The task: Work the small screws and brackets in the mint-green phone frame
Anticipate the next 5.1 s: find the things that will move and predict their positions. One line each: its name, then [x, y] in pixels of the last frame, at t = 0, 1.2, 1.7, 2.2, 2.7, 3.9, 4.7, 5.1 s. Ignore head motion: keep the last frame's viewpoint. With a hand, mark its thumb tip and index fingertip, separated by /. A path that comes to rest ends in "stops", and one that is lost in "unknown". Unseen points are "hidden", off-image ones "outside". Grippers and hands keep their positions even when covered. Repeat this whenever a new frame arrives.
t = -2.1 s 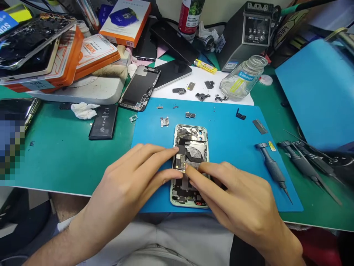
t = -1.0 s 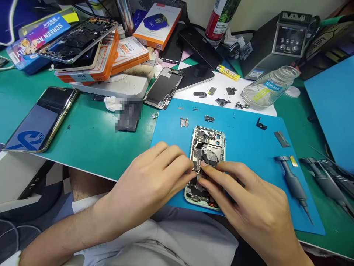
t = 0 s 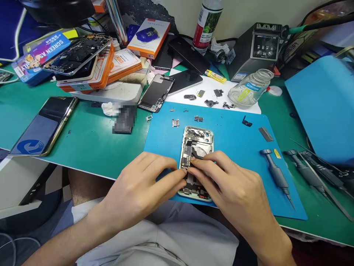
mint-green phone frame: [196, 163] [199, 163] [189, 184] [187, 173] [188, 165] stops
small black L-shaped bracket: [247, 122] [247, 122] [247, 122] [247, 122] [243, 133] [252, 157] [246, 173] [246, 173]
left hand: [181, 176]/[184, 172] [206, 184]/[200, 152] [164, 193]/[192, 168] [177, 183]/[194, 157] [178, 176]/[190, 150] [182, 179]/[188, 152] [177, 177]/[187, 155] [176, 174]/[187, 154]
right hand: [194, 166]/[193, 162] [238, 148]/[232, 135] [227, 171]/[225, 168] [285, 135]/[276, 128] [248, 136]/[245, 135] [262, 156]/[259, 159] [267, 183]/[270, 174] [262, 156]/[249, 147]

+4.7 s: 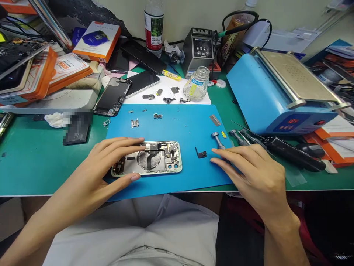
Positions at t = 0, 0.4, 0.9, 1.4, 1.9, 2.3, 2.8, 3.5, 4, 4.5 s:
small black L-shaped bracket: [201, 154] [201, 154] [201, 154] [200, 154] [174, 152] [170, 156] [167, 160] [168, 159] [167, 158] [170, 157]
left hand: [138, 172]/[145, 149] [137, 169]/[144, 148] [134, 163]/[145, 155] [149, 176]/[163, 170] [151, 167]/[160, 162] [150, 171]/[163, 165] [149, 170]/[164, 162] stops
right hand: [215, 158]/[214, 150] [207, 137]/[200, 132] [204, 138]/[208, 140] [206, 158]/[203, 149] [178, 151]/[176, 156] [171, 153]/[171, 157] [172, 159]/[167, 157] [172, 162]/[168, 156] [171, 158]/[168, 154] [176, 160]/[172, 152]

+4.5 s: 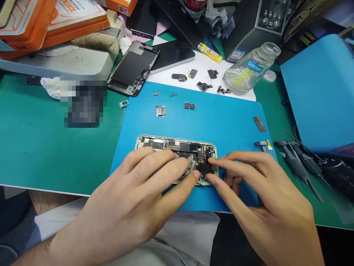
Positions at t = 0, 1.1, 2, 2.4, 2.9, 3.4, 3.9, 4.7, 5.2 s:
grey precision screwdriver: [264, 150] [264, 150] [264, 150] outside [344, 169] [327, 155] [239, 153] [242, 155] [242, 155]
left hand: [177, 184]/[196, 175] [179, 183]/[198, 177] [188, 176]/[201, 172] [181, 174]/[197, 170] [194, 176]/[206, 170] [198, 178]/[204, 170] [197, 174]/[203, 167] [192, 172]/[203, 167] [193, 173]/[202, 167]

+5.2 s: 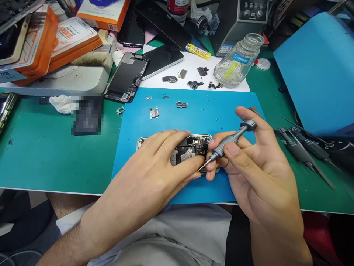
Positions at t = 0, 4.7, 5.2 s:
grey precision screwdriver: [227, 144] hidden [254, 161]
left hand: [188, 167]/[198, 161] [182, 161]/[197, 158] [185, 183]/[208, 176]

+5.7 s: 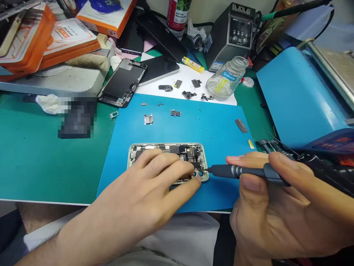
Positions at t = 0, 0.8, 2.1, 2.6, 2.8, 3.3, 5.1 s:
mint-green phone frame: [168, 163] [168, 164] [168, 162] [168, 162] [168, 162] [168, 162] [178, 159]
grey precision screwdriver: [246, 149] [249, 111] [216, 140] [206, 141] [207, 140] [207, 143] hidden
left hand: [185, 189]/[202, 179] [166, 176]/[176, 154] [179, 166]/[191, 152] [176, 165]/[199, 159] [177, 166]/[202, 158] [177, 168]/[202, 160] [183, 177]/[203, 140]

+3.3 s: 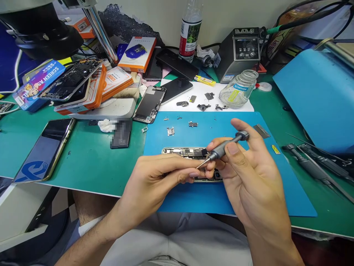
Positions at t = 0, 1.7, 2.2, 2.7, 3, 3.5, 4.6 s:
mint-green phone frame: [191, 165] [199, 163] [199, 164] [197, 167] [195, 167] [196, 168] [195, 164]
grey precision screwdriver: [223, 149] hidden hidden [234, 154] [227, 154] [232, 157] [255, 122]
left hand: [200, 170]/[219, 161] [205, 180]/[219, 147] [204, 176]/[210, 150] [197, 181]/[209, 182] [198, 181]/[210, 182] [194, 179]/[215, 183] [201, 182]/[215, 179]

